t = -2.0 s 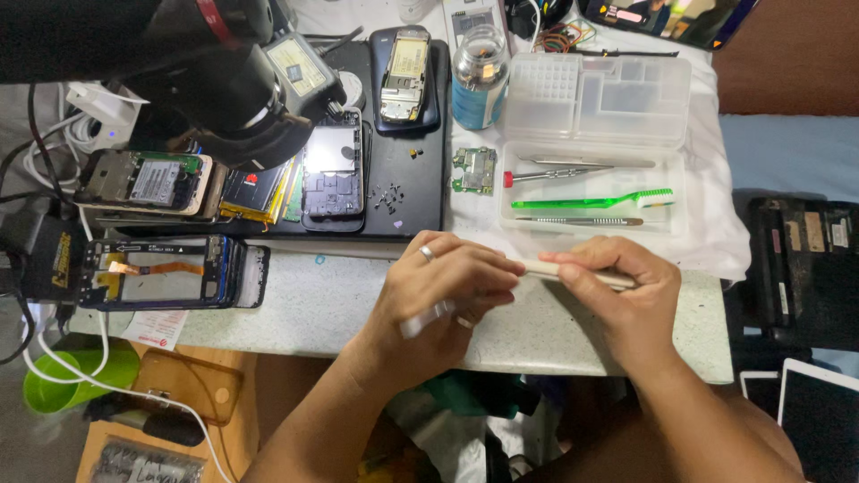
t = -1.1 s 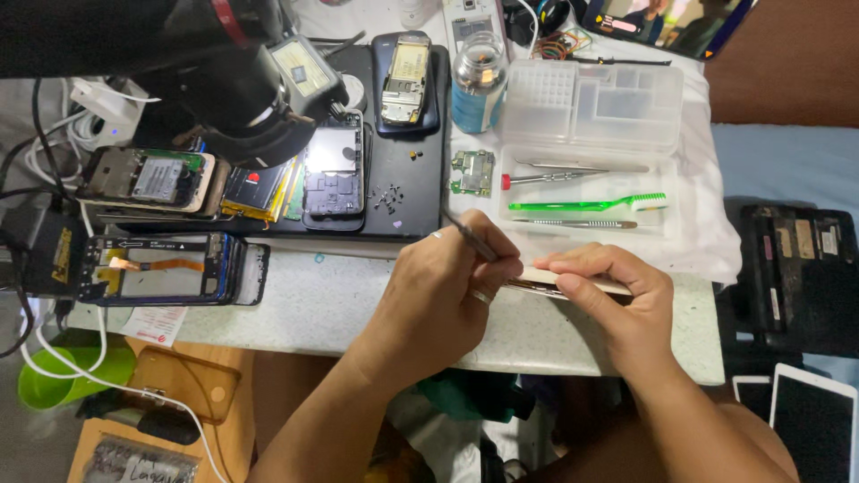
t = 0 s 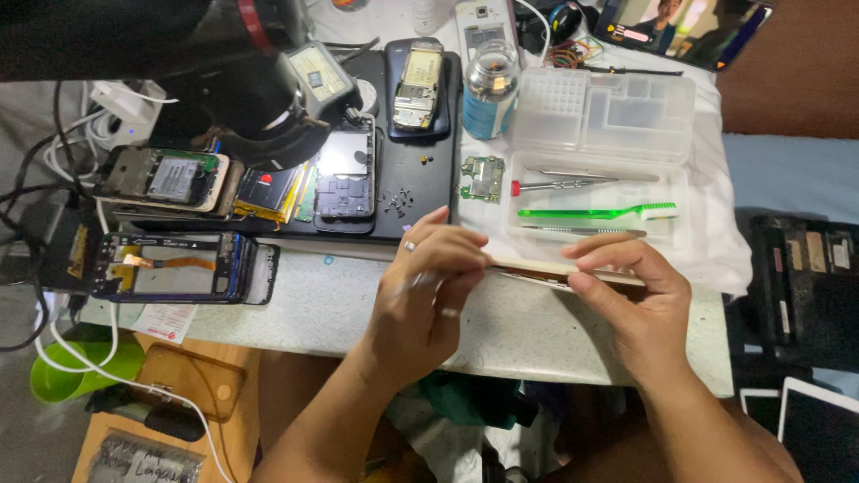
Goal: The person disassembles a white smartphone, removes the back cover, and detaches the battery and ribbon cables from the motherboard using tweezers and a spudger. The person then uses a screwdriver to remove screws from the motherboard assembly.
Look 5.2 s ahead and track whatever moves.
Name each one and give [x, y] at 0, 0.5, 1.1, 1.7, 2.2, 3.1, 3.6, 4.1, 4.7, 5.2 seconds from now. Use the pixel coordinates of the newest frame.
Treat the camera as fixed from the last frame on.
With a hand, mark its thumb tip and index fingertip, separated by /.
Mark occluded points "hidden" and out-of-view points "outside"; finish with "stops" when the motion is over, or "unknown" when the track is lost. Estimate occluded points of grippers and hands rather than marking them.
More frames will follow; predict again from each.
white back cover: [534, 266] [531, 270] [526, 272] [525, 266] [512, 278] [516, 266] [518, 253] [559, 188] [529, 264] [523, 276]
tablet body with blue motherboard: [529, 279] [518, 289] [508, 288] [508, 290] [488, 317] [480, 336] stops
thin metal spudger: [421, 280] [428, 247] [349, 332] [353, 312] [343, 342] [353, 334] [324, 344] [352, 292] [374, 252] [367, 243]
left hand: [471, 269]/[480, 269] [434, 264]/[443, 253] [416, 285]/[412, 278] [414, 278]/[412, 273] [408, 289]/[399, 280] [406, 285]/[400, 275] [397, 290]/[389, 280] [327, 273]/[332, 273] [342, 247]/[353, 231] [334, 235]/[336, 230]
right hand: [573, 278]/[585, 268] [572, 290]/[585, 276] [567, 290]/[587, 266] [542, 310]/[570, 296] [553, 360]/[562, 348] [513, 398]/[531, 367] [597, 264]/[595, 252] [644, 220]/[637, 218] [623, 251]/[600, 230] [614, 256]/[595, 237]

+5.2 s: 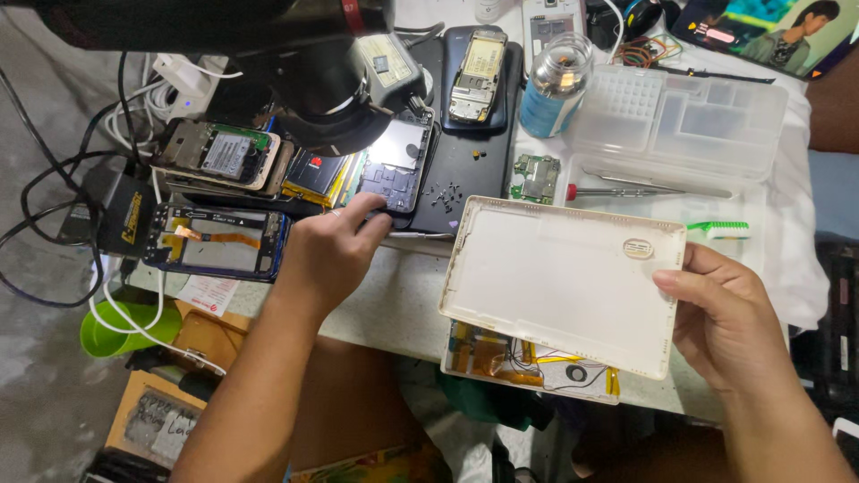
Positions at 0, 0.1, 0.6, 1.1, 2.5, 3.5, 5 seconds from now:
white back cover: [564, 284] [560, 288] [513, 307] [531, 316] [516, 307] [384, 293] [383, 288]
tablet body with blue motherboard: [530, 362] [530, 362] [530, 362] [530, 362] [530, 362] [528, 329] [569, 329]
thin metal spudger: [409, 236] [410, 237] [409, 308] [413, 357] hidden [347, 374] [518, 433]
silver battery with yellow edges: hidden hidden hidden hidden hidden [554, 330] [594, 328]
black phone housing: [396, 164] [397, 167] [400, 192] [479, 306] [515, 299] [377, 281] [378, 277]
left hand: [378, 225]/[380, 221] [380, 225]/[379, 225] [388, 266]/[393, 252] [431, 394]/[441, 365] [480, 387]/[471, 348] [342, 344]/[338, 319] [489, 390]/[507, 360]
right hand: [667, 274]/[646, 252] [664, 276]/[642, 253] [602, 281]/[577, 267] [603, 269]/[580, 277] [606, 281]/[585, 293] [545, 397]/[546, 307] [592, 371]/[590, 307]

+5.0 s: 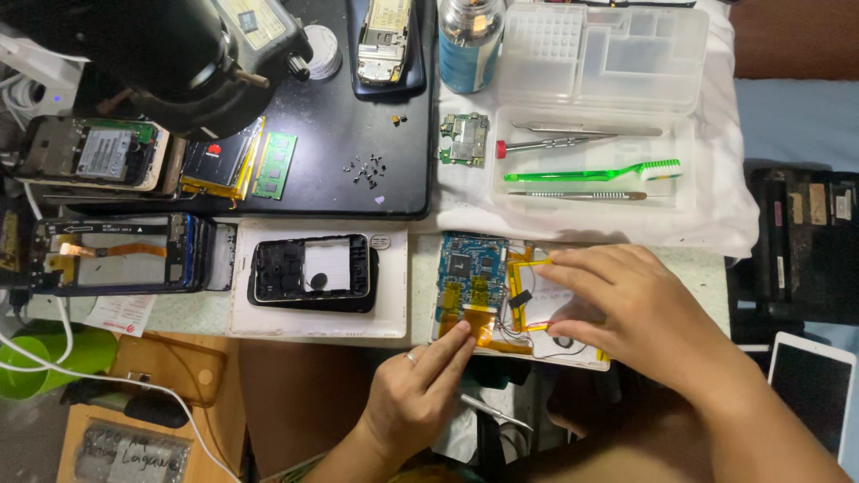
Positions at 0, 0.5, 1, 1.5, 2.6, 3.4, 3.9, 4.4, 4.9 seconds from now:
thin metal spudger: [486, 408] [478, 410] [477, 409] [471, 406] [475, 405] [546, 276] [550, 223] [522, 216] [486, 210]
silver battery with yellow edges: [548, 295] [541, 291] [554, 289] [573, 286] [586, 258] [573, 268] [572, 272] [622, 252] [611, 238]
left hand: [452, 368]/[467, 334] [443, 367]/[462, 334] [440, 359]/[459, 334] [437, 358]/[460, 333] [439, 357]/[460, 332] [513, 270]/[530, 240] [542, 242]/[529, 231] [531, 231]/[534, 220] [504, 222]/[510, 213]
right hand: [554, 333]/[545, 267] [552, 325]/[546, 280] [568, 311]/[550, 273] [630, 304]/[609, 253] [617, 261]/[629, 240] [604, 264]/[610, 236] [595, 271]/[602, 243] [656, 268]/[679, 237] [640, 253]/[672, 207]

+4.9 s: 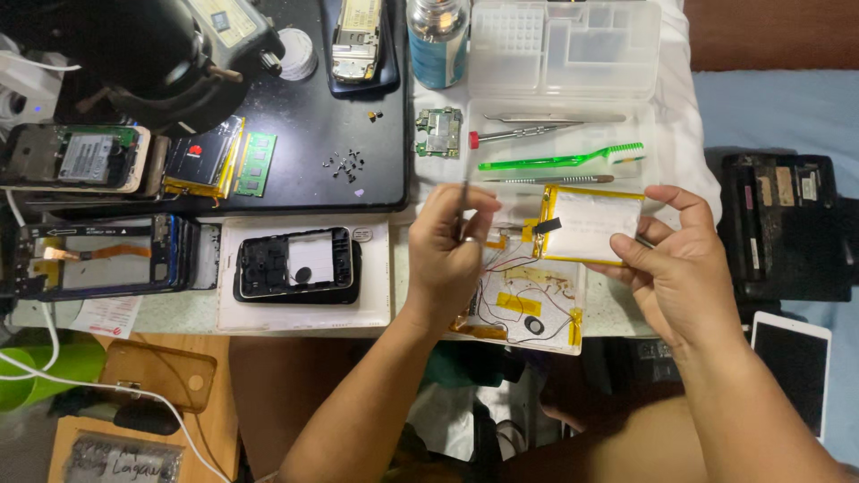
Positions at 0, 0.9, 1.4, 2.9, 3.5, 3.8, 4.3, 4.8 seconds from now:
thin metal spudger: [464, 199] [466, 149] [568, 132] [560, 147] stops
silver battery with yellow edges: [591, 225] [548, 275] [521, 291] [536, 258] [538, 255] [533, 260] [540, 257] [564, 243]
clear plastic toolbox lid: [564, 51] [564, 51] [564, 51] [579, 46] [590, 38] [605, 98] [616, 83] [577, 40]
left hand: [485, 213]/[490, 204] [406, 188]/[439, 158] [517, 144]/[530, 141] [490, 103]/[488, 83] [490, 119]/[507, 79] [485, 131]/[491, 132] [491, 119]/[502, 102] [494, 152]/[501, 134]
right hand: [619, 238]/[647, 193] [557, 281]/[555, 237] [527, 302]/[524, 280] [539, 247]/[538, 213] [541, 245]/[541, 207] [537, 249]/[539, 209] [543, 249]/[543, 207] [576, 234]/[585, 202]

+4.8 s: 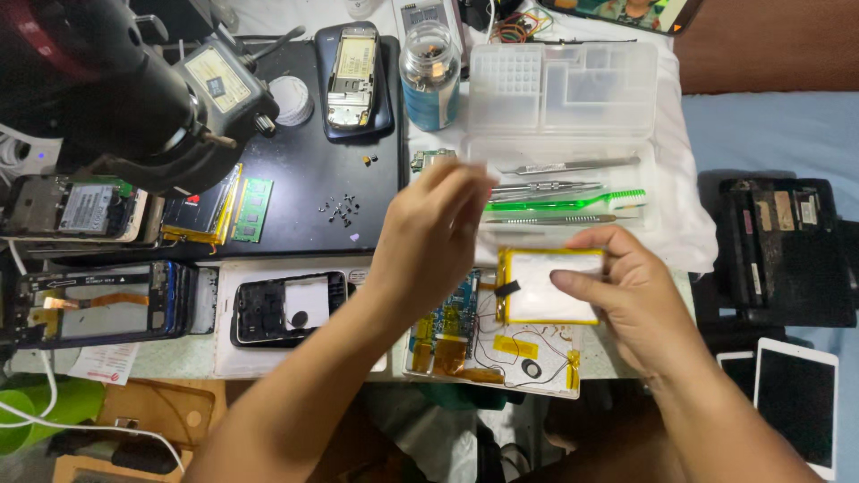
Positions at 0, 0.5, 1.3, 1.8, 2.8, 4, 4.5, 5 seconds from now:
silver battery with yellow edges: [550, 286] [568, 298] [589, 323] [589, 311] [585, 310] [585, 310] [576, 301] [567, 299]
left hand: [476, 202]/[482, 186] [500, 333]/[490, 315] [429, 323]/[438, 295] [438, 318]/[446, 297] [443, 316]/[454, 291] [444, 319]/[457, 292] [461, 319]/[471, 288] [471, 316]/[471, 286]
right hand: [561, 278]/[570, 245] [582, 291]/[600, 267] [584, 308]/[585, 267] [495, 330]/[495, 308] [489, 330]/[498, 330] [481, 328]/[494, 318] [474, 324]/[488, 322] [478, 323]/[490, 325]

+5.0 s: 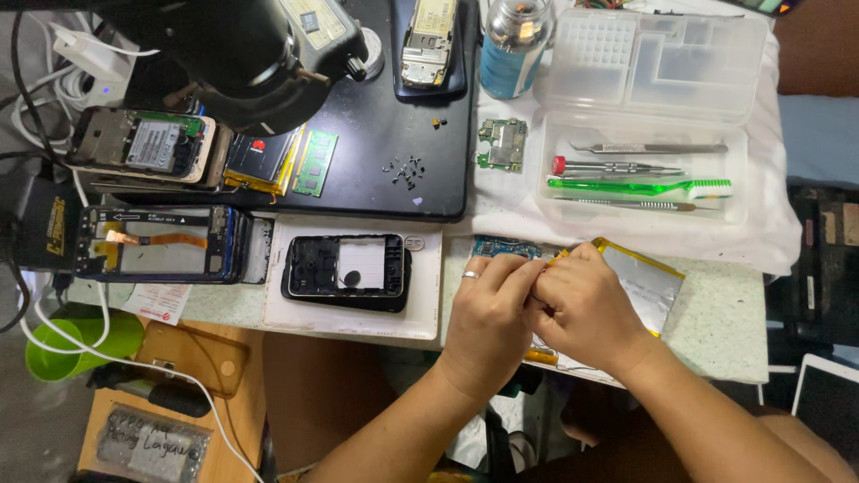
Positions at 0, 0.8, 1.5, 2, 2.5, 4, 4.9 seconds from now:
silver battery with yellow edges: [639, 284] [633, 288] [711, 255] [590, 297] [307, 238] [259, 158] [259, 158]
left hand: [533, 292]/[540, 260] [534, 295]/[548, 266] [527, 295]/[553, 272] [569, 342]/[594, 321] [298, 250]/[259, 216] [456, 316]/[462, 294] [433, 340]/[447, 328]
right hand: [533, 301]/[547, 304] [530, 304]/[549, 312] outside/[858, 257] [724, 203]/[724, 277] [540, 269]/[520, 266] [532, 328]/[525, 294] [519, 329]/[520, 303]

